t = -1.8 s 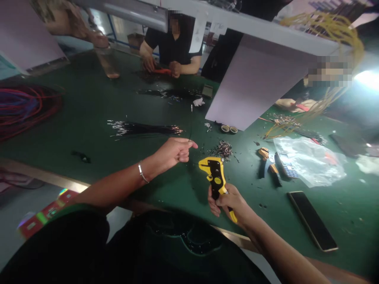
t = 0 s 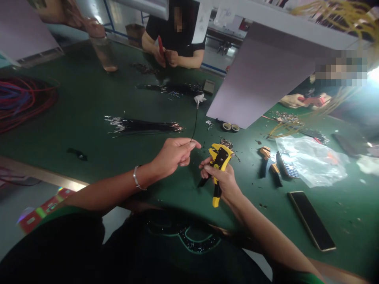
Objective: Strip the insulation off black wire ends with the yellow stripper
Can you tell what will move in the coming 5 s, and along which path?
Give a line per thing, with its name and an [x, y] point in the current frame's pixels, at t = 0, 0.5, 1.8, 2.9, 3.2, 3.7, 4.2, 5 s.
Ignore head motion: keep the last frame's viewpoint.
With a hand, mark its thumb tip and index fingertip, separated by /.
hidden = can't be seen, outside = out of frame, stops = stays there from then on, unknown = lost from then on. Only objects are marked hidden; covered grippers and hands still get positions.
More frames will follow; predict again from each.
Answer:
yellow and black wire stripper: [218, 166] [214, 164] [229, 164] [219, 166] [215, 166] [217, 166] [215, 166] [219, 169]
single thin black wire: [195, 132] [195, 134] [201, 162] [197, 147] [198, 146] [200, 148] [201, 150] [199, 147]
left hand: [197, 143]/[200, 149] [199, 147]/[202, 152] [202, 164]/[205, 170] [193, 148]/[194, 152] [194, 149]/[196, 148] [196, 151]/[198, 150] [198, 154]/[201, 152] [194, 147]/[197, 149]
right hand: [205, 167]/[206, 163] [203, 166]/[205, 161] [215, 165]/[219, 160] [205, 179]/[206, 162] [205, 179]/[204, 163] [207, 175]/[204, 165] [206, 176]/[203, 165] [211, 183]/[204, 171]

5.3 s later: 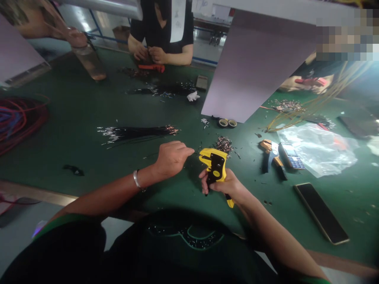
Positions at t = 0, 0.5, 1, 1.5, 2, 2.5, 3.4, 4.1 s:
yellow and black wire stripper: [217, 173] [216, 174] [216, 175] [215, 176] [216, 174] [222, 168] [203, 181] [206, 185]
single thin black wire: [195, 151] [195, 153] [195, 153] [194, 154] [194, 150] [194, 141] [185, 134] [191, 144]
left hand: [190, 151]/[193, 154] [192, 153]/[194, 155] [192, 154]/[194, 155] [191, 153]/[194, 155] [189, 149]/[191, 151] [190, 142]/[192, 152] [187, 142]/[187, 146] [192, 149]/[190, 156]
right hand: [209, 188]/[202, 177] [209, 189]/[203, 181] [207, 188]/[205, 184] [203, 187]/[206, 186] [203, 185]/[207, 184] [210, 180]/[212, 179] [197, 196]/[197, 193] [205, 204]/[202, 199]

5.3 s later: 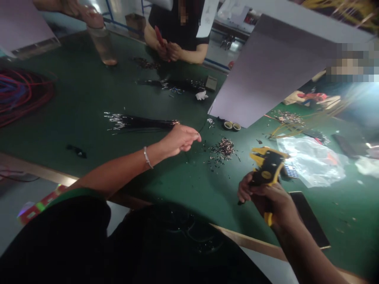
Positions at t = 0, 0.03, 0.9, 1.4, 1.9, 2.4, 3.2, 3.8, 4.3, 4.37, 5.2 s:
yellow and black wire stripper: [266, 175] [258, 175] [214, 162] [219, 161] [218, 159] [224, 158] [220, 156] stops
single thin black wire: [200, 131] [200, 132] [188, 118] [189, 109] [190, 105] [199, 112] [204, 120] [206, 122] stops
left hand: [198, 135]/[195, 140] [199, 135]/[195, 140] [188, 123]/[193, 126] [193, 120]/[198, 117] [195, 115]/[199, 112] [201, 124]/[206, 121] [208, 129]/[213, 127] [210, 131]/[215, 129] [210, 133]/[215, 130] stops
right hand: [243, 193]/[241, 186] [241, 192]/[239, 184] [201, 172]/[201, 164] [207, 171]/[207, 162] [207, 177]/[207, 157] [214, 176]/[210, 157] [211, 174]/[207, 155] [209, 171]/[207, 156] [208, 168]/[207, 158] [208, 168]/[207, 159] [207, 168]/[208, 163]

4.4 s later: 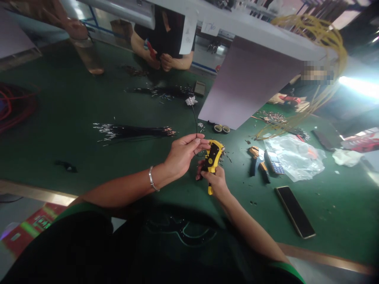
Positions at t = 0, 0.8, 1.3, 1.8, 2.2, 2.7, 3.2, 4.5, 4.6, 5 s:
yellow and black wire stripper: [211, 161] [213, 162] [211, 162] [214, 160] [215, 157] [215, 157] [214, 156] [214, 169] stops
single thin black wire: [197, 130] [197, 132] [196, 132] [196, 132] [187, 132] [188, 135] [188, 134] [190, 129] stops
left hand: [201, 139]/[205, 137] [202, 141]/[206, 139] [202, 142]/[205, 140] [202, 142]/[205, 140] [203, 142]/[202, 142] [201, 141]/[200, 143] [197, 139]/[197, 140] [192, 130]/[196, 131] stops
right hand: [202, 172]/[200, 163] [201, 172]/[202, 167] [201, 172]/[203, 168] [204, 170]/[205, 167] [207, 168]/[208, 165] [207, 166]/[208, 162] [207, 166]/[207, 161] [210, 190]/[200, 176] stops

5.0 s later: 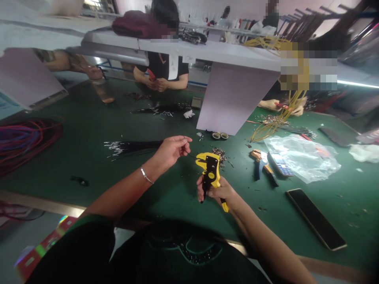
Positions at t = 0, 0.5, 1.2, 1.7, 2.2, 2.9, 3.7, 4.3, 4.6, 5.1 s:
yellow and black wire stripper: [211, 175] [211, 176] [211, 177] [209, 178] [205, 183] [193, 186] [205, 176] [204, 177] [209, 177] [215, 180]
single thin black wire: [186, 139] [185, 139] [186, 140] [185, 139] [186, 137] [190, 138] [190, 143] [189, 144] [192, 146] [197, 147]
left hand: [188, 141]/[191, 141] [188, 142]/[191, 142] [188, 142]/[191, 143] [188, 143]/[192, 143] [187, 141]/[191, 138] [190, 146]/[193, 148] [189, 147]/[191, 149] [190, 148]/[190, 150] [192, 151]/[194, 153] [196, 153]/[197, 156]
right hand: [208, 196]/[198, 183] [207, 196]/[198, 185] [206, 197]/[199, 187] [204, 198]/[201, 192] [197, 201]/[196, 195] [195, 204]/[194, 200] [202, 196]/[200, 188] [205, 198]/[200, 189] [212, 201]/[206, 191] [218, 207]/[210, 195]

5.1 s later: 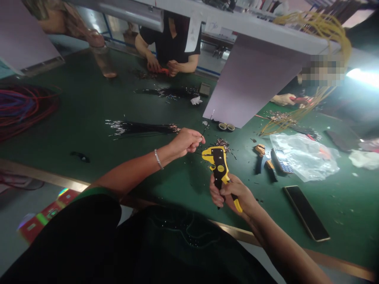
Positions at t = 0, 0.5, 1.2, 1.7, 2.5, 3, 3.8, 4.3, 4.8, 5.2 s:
yellow and black wire stripper: [221, 168] [238, 186] [215, 158] [215, 157] [236, 149] [243, 150] [249, 149] [249, 149] [220, 158] [220, 159]
single thin black wire: [205, 134] [191, 121] [192, 115] [189, 115] [200, 125] [201, 125] [199, 161] [205, 152] [201, 136] [200, 136]
left hand: [202, 140]/[204, 143] [195, 129]/[196, 132] [193, 123]/[198, 123] [192, 121]/[197, 121] [203, 131]/[208, 131] [205, 132]/[210, 132] [211, 147]/[214, 146] [209, 152]/[208, 153] [204, 135]/[199, 137] [200, 136]/[197, 137]
right hand: [221, 194]/[215, 182] [224, 207]/[220, 195] [207, 175]/[204, 163] [206, 173]/[203, 161] [222, 165]/[221, 150] [226, 164]/[226, 151] [232, 164]/[231, 150] [232, 164]/[230, 150] [213, 175]/[207, 161] [212, 179]/[205, 162]

